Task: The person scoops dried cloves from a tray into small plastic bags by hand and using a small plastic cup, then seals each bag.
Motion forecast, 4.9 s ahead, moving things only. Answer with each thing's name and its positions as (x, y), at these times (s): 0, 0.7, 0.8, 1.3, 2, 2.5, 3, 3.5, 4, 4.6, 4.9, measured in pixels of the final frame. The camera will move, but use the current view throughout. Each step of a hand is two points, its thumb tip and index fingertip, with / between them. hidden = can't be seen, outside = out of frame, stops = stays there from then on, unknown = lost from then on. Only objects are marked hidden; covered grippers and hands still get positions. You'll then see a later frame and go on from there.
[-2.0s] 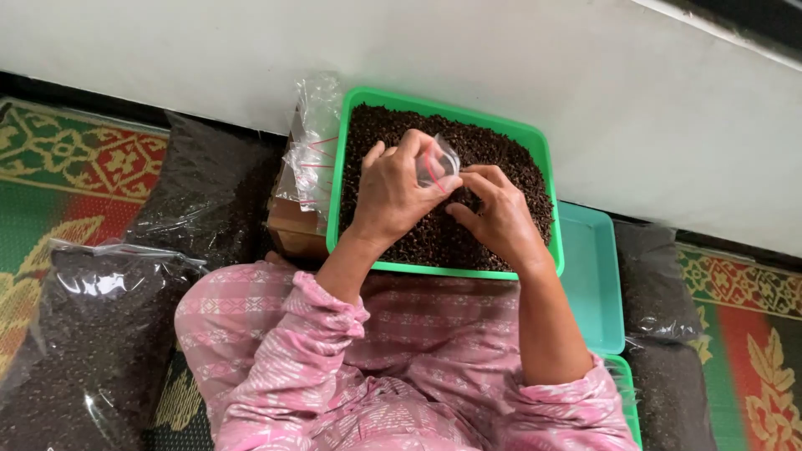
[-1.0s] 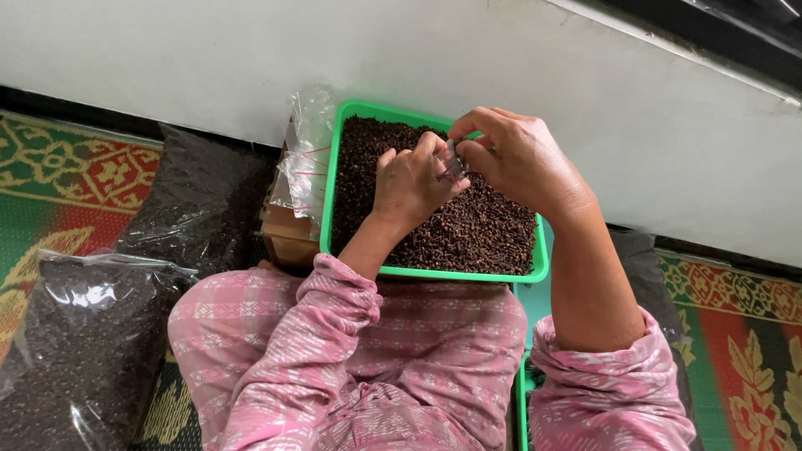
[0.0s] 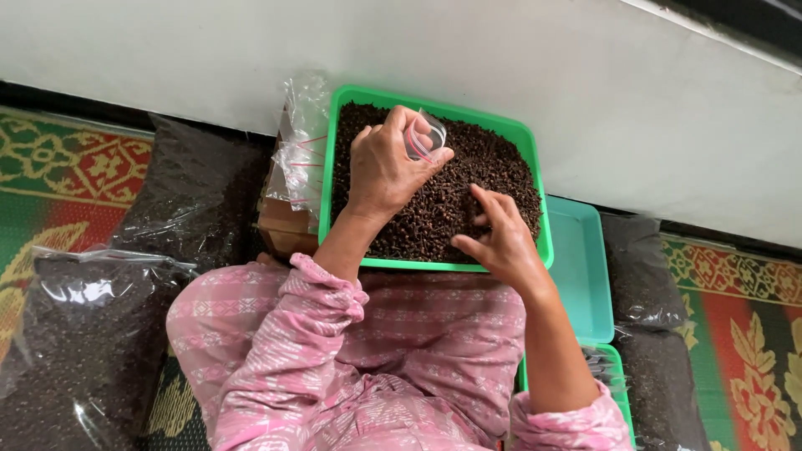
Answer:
small clear zip bag: (425, 138) (439, 143) (443, 144) (444, 145) (408, 121) (432, 130) (432, 135) (439, 144) (452, 149) (429, 140) (428, 143)
left hand: (446, 154)/(425, 132) (453, 159)/(431, 140) (454, 164)/(434, 142) (455, 163)/(435, 146) (438, 135)/(411, 116) (461, 142)/(433, 126) (457, 150)/(435, 130) (461, 160)/(438, 141) (461, 166)/(444, 148) (449, 153)/(427, 135) (448, 157)/(427, 139)
right hand: (456, 244)/(473, 187) (466, 193)/(462, 177) (476, 177)/(474, 160) (464, 139)/(456, 123) (386, 203)/(387, 184) (489, 213)/(498, 162) (457, 224)/(477, 163) (460, 196)/(456, 175) (471, 153)/(468, 127) (497, 226)/(499, 168) (452, 241)/(468, 179)

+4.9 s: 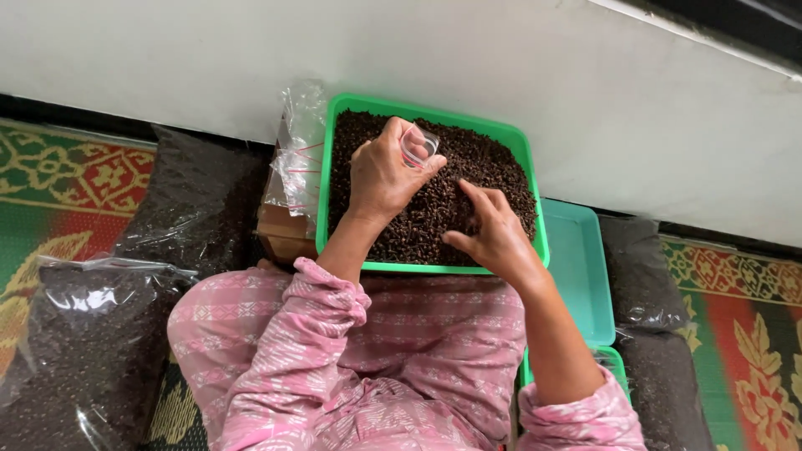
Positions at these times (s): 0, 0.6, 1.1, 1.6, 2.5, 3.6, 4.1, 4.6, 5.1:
small clear zip bag: (420, 147) (439, 158) (437, 156) (468, 183) (479, 210) (458, 179) (450, 189) (458, 190) (471, 196)
left hand: (440, 160)/(418, 143) (457, 173)/(437, 154) (455, 166)/(436, 153) (467, 209)/(441, 144) (490, 215)/(479, 193) (472, 182)/(435, 145) (477, 190)/(458, 180) (485, 192)/(466, 186) (495, 199)/(470, 197)
right hand: (447, 243)/(461, 182) (469, 155)/(468, 132) (445, 172)/(447, 160) (498, 174)/(490, 165) (513, 192)/(515, 192) (480, 173)/(480, 172) (488, 193)/(489, 160) (462, 225)/(463, 208) (504, 189)/(506, 174)

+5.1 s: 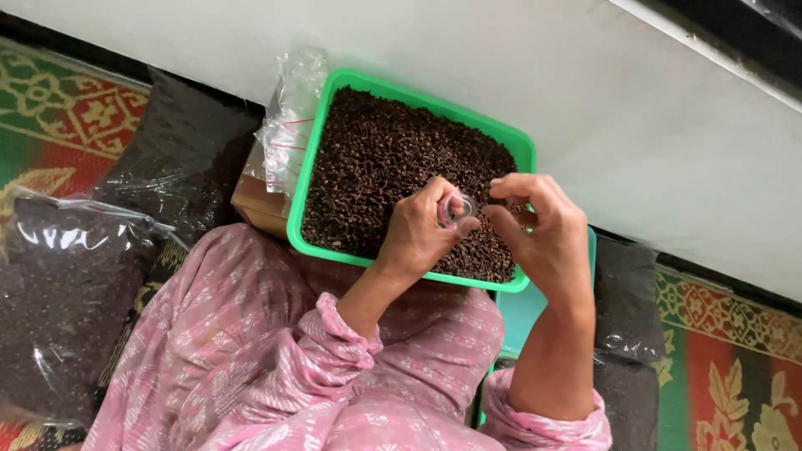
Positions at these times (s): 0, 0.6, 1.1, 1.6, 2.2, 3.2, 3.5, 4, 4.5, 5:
small clear zip bag: (456, 209) (443, 197) (427, 165) (439, 178) (454, 183) (497, 233) (489, 234) (513, 244) (532, 286) (518, 283)
left hand: (480, 217)/(455, 209) (466, 204)/(444, 193) (452, 172)/(427, 157) (460, 186)/(437, 172) (479, 208)/(445, 143) (501, 238)/(502, 213) (489, 217)/(501, 219) (519, 246)/(516, 225) (494, 261)/(504, 243) (488, 259)/(500, 243)
right hand: (490, 209)/(494, 195) (481, 174)/(475, 161) (428, 212)/(426, 191) (455, 176)/(450, 156) (475, 194)/(475, 190) (510, 240)/(523, 210) (509, 240)/(512, 232) (534, 241)/(534, 240) (551, 293)/(550, 290) (521, 290)/(532, 284)

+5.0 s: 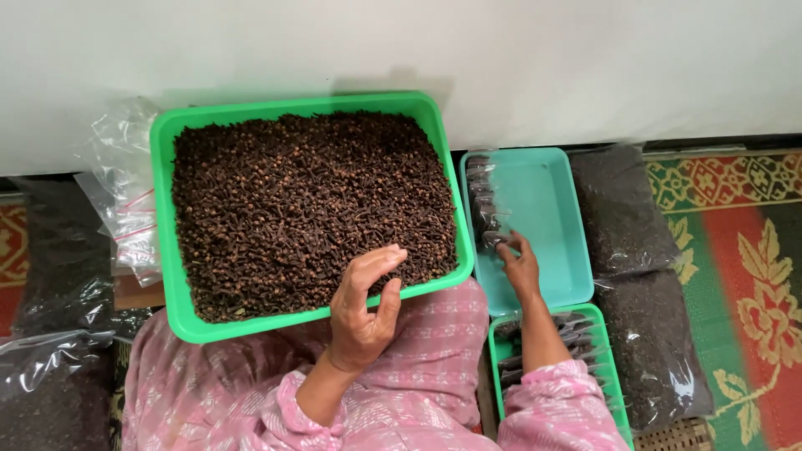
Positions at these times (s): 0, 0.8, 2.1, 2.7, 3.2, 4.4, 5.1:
small clear zip bag: hidden hidden hidden hidden (109, 179) (327, 235) (309, 258)
left hand: (396, 277)/(399, 258) (396, 285)/(399, 268) (106, 281)/(99, 258) (130, 262)/(111, 255) (103, 179)/(87, 172) (318, 261)/(310, 268) (322, 258)/(317, 276)
right hand: (500, 246)/(511, 233) (481, 238)/(487, 226) (439, 257)/(431, 244) (430, 257)/(418, 249) (426, 258)/(413, 249) (368, 257)/(354, 239) (375, 273)/(366, 261)

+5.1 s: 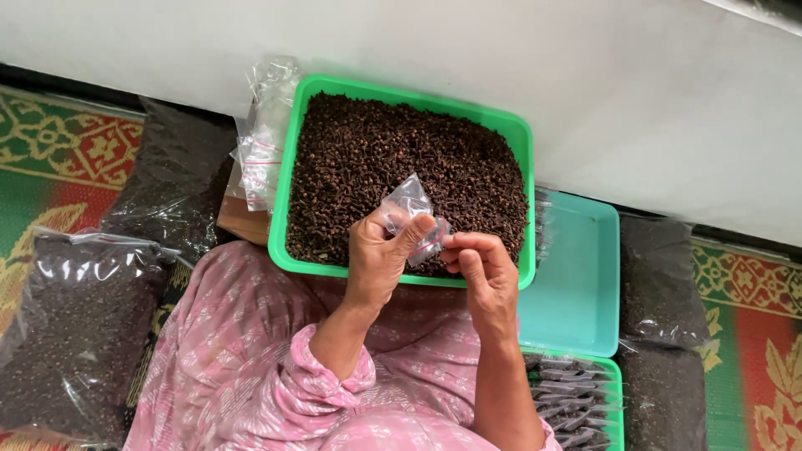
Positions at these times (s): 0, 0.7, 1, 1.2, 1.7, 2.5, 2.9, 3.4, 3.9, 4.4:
small clear zip bag: (415, 220) (451, 221) (468, 219) (467, 225) (444, 248) (452, 240) (450, 239) (390, 198) (419, 177) (448, 173)
left hand: (435, 220)/(419, 237) (455, 237)/(441, 228) (424, 227)/(421, 228) (422, 232)/(417, 238) (420, 214)/(419, 215) (457, 261)/(464, 200) (463, 250)/(457, 210) (420, 206)/(400, 163) (445, 190)/(428, 152) (465, 183)/(448, 154)
right hand: (465, 250)/(457, 239) (471, 241)/(463, 251) (485, 245)/(485, 243) (495, 246)/(494, 244) (476, 260)/(477, 259) (440, 265)/(450, 245) (433, 259)/(445, 244) (455, 223)/(475, 171) (423, 224)/(430, 199) (478, 169)/(474, 150)

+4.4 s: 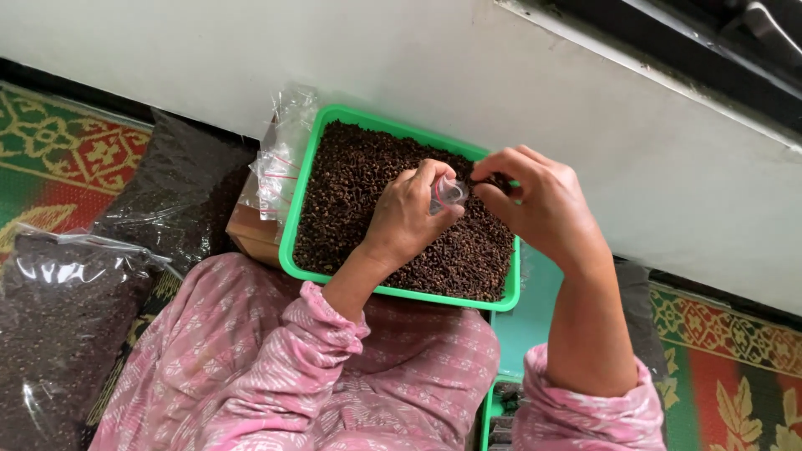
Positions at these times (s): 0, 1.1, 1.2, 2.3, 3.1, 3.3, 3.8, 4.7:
small clear zip bag: (449, 194) (394, 176) (394, 177) (432, 185) (433, 188) (425, 184) (418, 187) (435, 185)
left hand: (463, 204)/(450, 178) (418, 182)/(404, 147) (419, 181)/(405, 148) (447, 199)/(439, 165) (447, 203)/(438, 168) (438, 201)/(429, 159) (437, 203)/(422, 173) (447, 202)/(429, 179)
right hand: (478, 191)/(476, 174) (383, 187)/(384, 160) (388, 194)/(392, 172) (457, 220)/(452, 201) (458, 188)/(451, 159) (474, 219)/(471, 176) (433, 262)/(448, 209) (447, 197)/(437, 168)

